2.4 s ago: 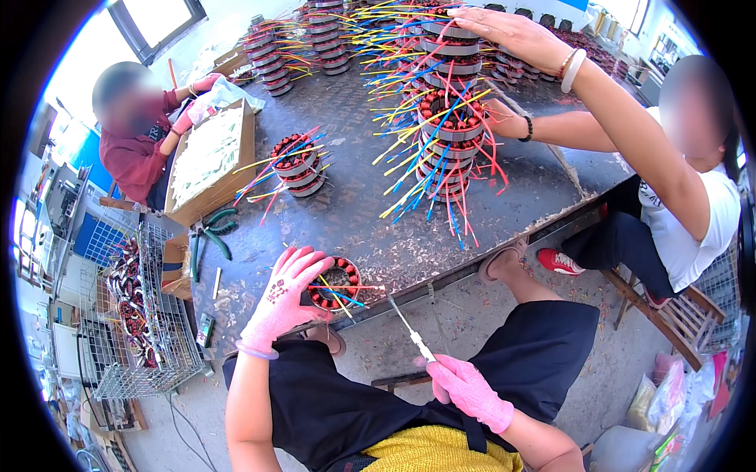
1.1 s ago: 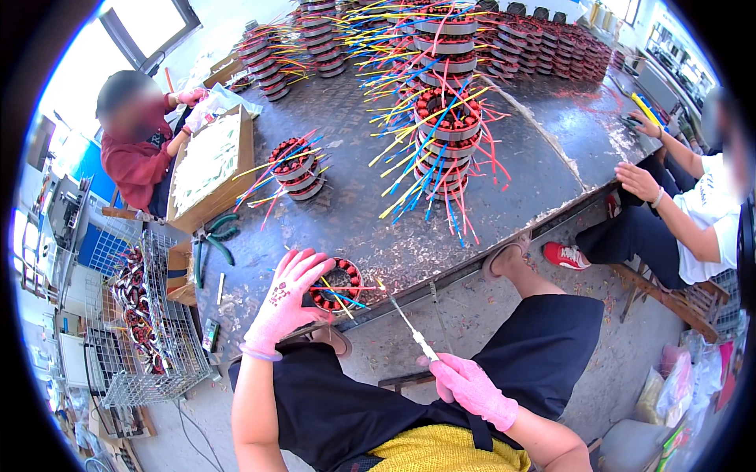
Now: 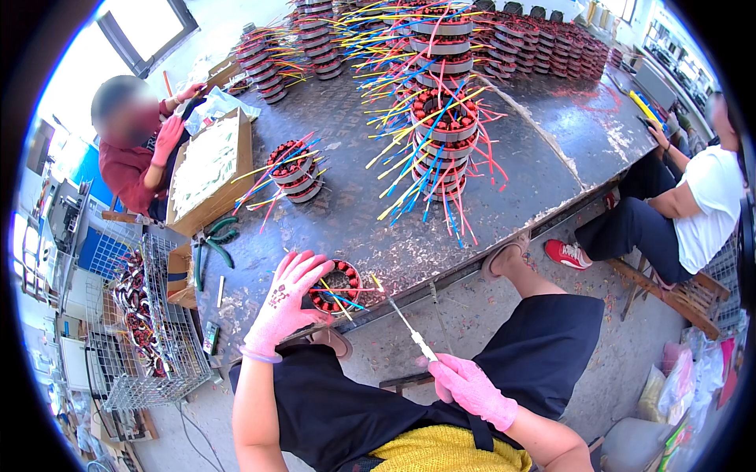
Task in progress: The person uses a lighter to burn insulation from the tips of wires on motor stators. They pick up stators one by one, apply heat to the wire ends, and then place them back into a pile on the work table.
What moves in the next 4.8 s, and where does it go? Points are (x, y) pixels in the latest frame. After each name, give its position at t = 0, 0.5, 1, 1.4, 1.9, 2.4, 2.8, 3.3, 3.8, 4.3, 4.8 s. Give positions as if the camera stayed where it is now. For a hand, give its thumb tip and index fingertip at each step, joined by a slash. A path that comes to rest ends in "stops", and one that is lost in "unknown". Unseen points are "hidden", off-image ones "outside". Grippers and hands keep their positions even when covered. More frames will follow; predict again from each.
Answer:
slim gas torch lighter with white handle: (423, 343) (422, 344) (422, 344) (425, 344) (485, 332) (531, 311) (533, 297) (531, 300) (528, 301) (539, 304) (546, 309)
red-coil motor stator with colored wires: (334, 287) (334, 286) (334, 286) (335, 287) (328, 301) (284, 207) (280, 146) (285, 152) (289, 154) (284, 150) (284, 150)
left hand: (326, 320)/(331, 263) (327, 321)/(331, 264) (326, 320)/(331, 264) (329, 321)/(332, 265) (342, 348)/(325, 279) (298, 256)/(267, 182) (292, 167)/(267, 128) (296, 171)/(276, 137) (296, 166)/(277, 139) (381, 125)/(356, 104) (468, 142)/(403, 76)
right hand: (433, 365)/(417, 366) (432, 365)/(417, 366) (431, 365)/(416, 364) (436, 365)/(419, 365) (493, 356)/(478, 359) (537, 332)/(533, 362) (541, 317)/(535, 345) (539, 320)/(534, 349) (537, 322)/(532, 350) (540, 326)/(533, 353) (549, 328)/(541, 355)

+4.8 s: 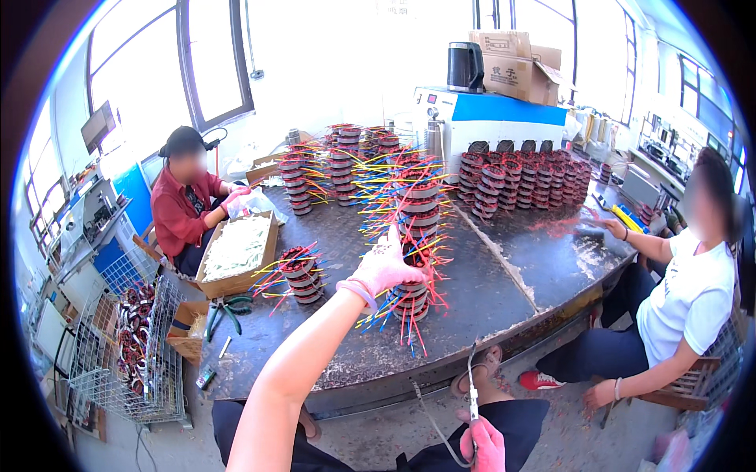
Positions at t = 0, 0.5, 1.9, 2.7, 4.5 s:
slim gas torch lighter with white handle: (474, 404) (477, 404) (410, 414) (392, 416) (387, 422)
red-coil motor stator with colored wires: (410, 256) (377, 283) (288, 360) (288, 360) (300, 361)
left hand: (426, 277)/(389, 222) (385, 313)/(358, 248) (237, 372)/(227, 360) (231, 462)/(222, 459) (327, 386)/(313, 335)
right hand: (476, 419)/(468, 440) (477, 421)/(472, 443) (413, 429)/(402, 430) (400, 431)/(388, 432) (390, 437)/(382, 436)

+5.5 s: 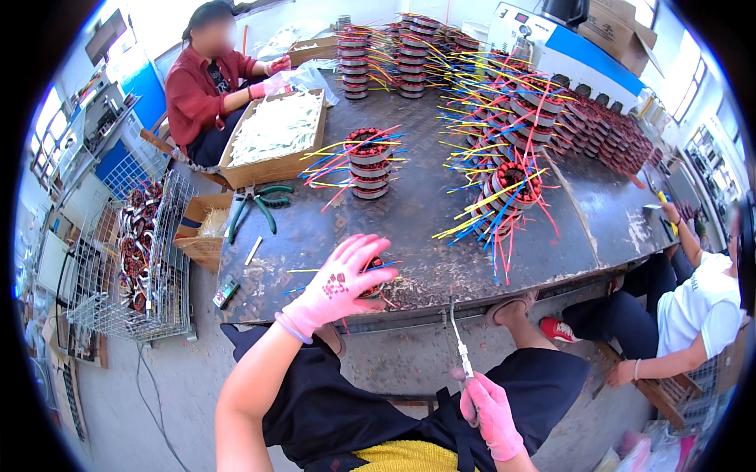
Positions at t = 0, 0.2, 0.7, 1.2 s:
left hand: (377, 306)/(392, 266) (387, 316)/(398, 292) (381, 311)/(392, 303) (363, 306)/(354, 242)

